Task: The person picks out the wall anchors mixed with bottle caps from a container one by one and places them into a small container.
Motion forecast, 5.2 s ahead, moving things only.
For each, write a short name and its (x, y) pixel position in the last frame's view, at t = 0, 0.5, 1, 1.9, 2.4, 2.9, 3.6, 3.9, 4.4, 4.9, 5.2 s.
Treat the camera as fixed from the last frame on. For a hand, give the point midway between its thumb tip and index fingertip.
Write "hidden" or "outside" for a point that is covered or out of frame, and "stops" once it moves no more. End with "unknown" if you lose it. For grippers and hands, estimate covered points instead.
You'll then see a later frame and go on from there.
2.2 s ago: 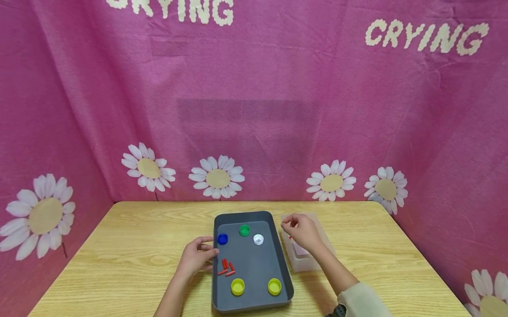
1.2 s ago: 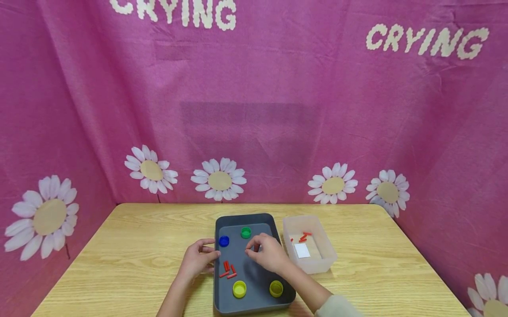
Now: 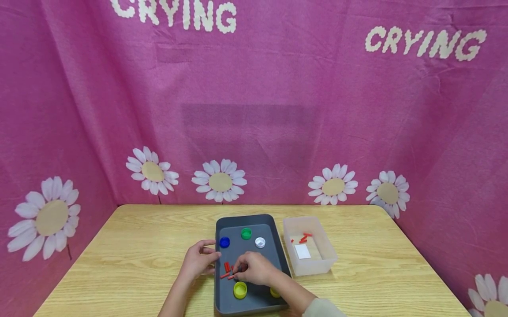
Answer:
red wall anchor: (231, 277) (231, 278) (231, 277) (239, 267) (251, 256) (265, 246) (285, 236) (293, 233) (297, 233) stops
right hand: (238, 271) (238, 273) (238, 272) (246, 263) (256, 253) (269, 244) (288, 234) (295, 232) (300, 232) stops

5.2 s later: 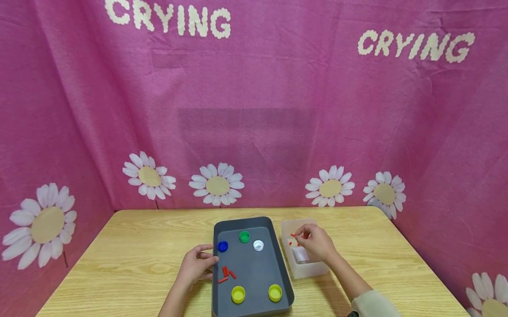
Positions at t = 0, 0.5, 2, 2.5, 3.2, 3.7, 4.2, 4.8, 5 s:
red wall anchor: (294, 234) (294, 236) hidden (295, 245) stops
red wall anchor: (233, 275) (233, 275) (233, 275) (233, 275) (232, 273) (232, 273) (236, 270) (241, 266) (244, 265)
right hand: (297, 234) (297, 235) (262, 242) (244, 256) (236, 269) (237, 270) (241, 267) (246, 262) (249, 261)

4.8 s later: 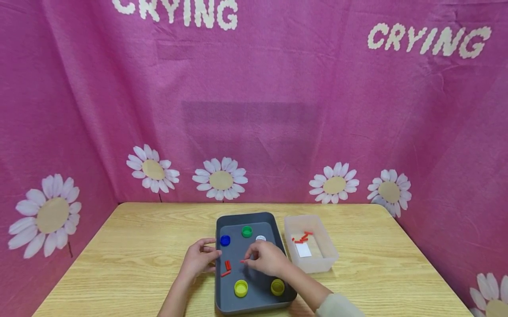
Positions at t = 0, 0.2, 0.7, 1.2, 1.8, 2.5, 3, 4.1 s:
red wall anchor: (244, 261) (247, 260) (257, 257) (266, 252) (279, 244) (300, 236) (301, 236) (297, 244)
right hand: (249, 257) (252, 256) (262, 254) (270, 250) (282, 242) (303, 235) (304, 235) (299, 240)

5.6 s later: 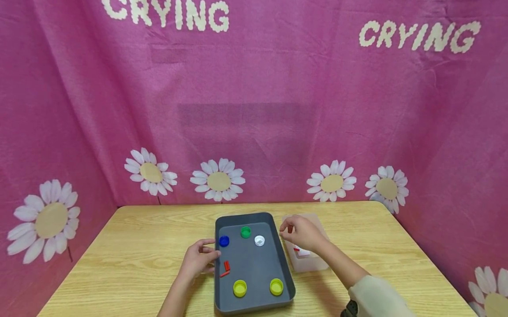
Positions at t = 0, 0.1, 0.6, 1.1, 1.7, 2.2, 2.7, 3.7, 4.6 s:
right hand: (283, 230) (281, 231) (268, 236) (255, 242) (244, 253) (237, 261) (233, 266) stops

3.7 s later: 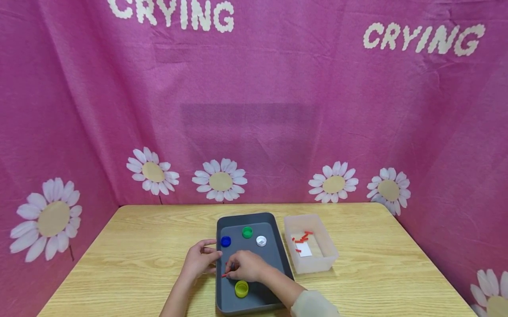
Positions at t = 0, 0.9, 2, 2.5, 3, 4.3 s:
red wall anchor: (226, 275) (228, 272) (236, 263) (244, 256) (252, 252) (273, 241)
right hand: (232, 270) (235, 269) (241, 260) (249, 254) (256, 250) (277, 239)

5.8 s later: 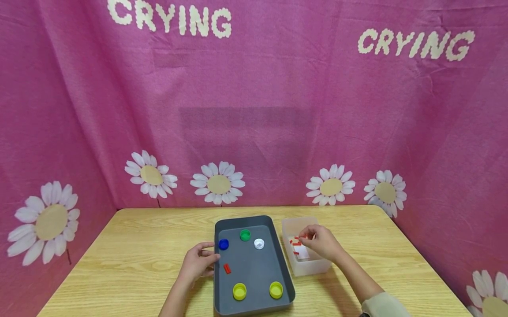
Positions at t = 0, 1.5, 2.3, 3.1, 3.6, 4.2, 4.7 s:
red wall anchor: (299, 238) hidden (309, 248) stops
right hand: (301, 236) (270, 239) (249, 253) (236, 263) stops

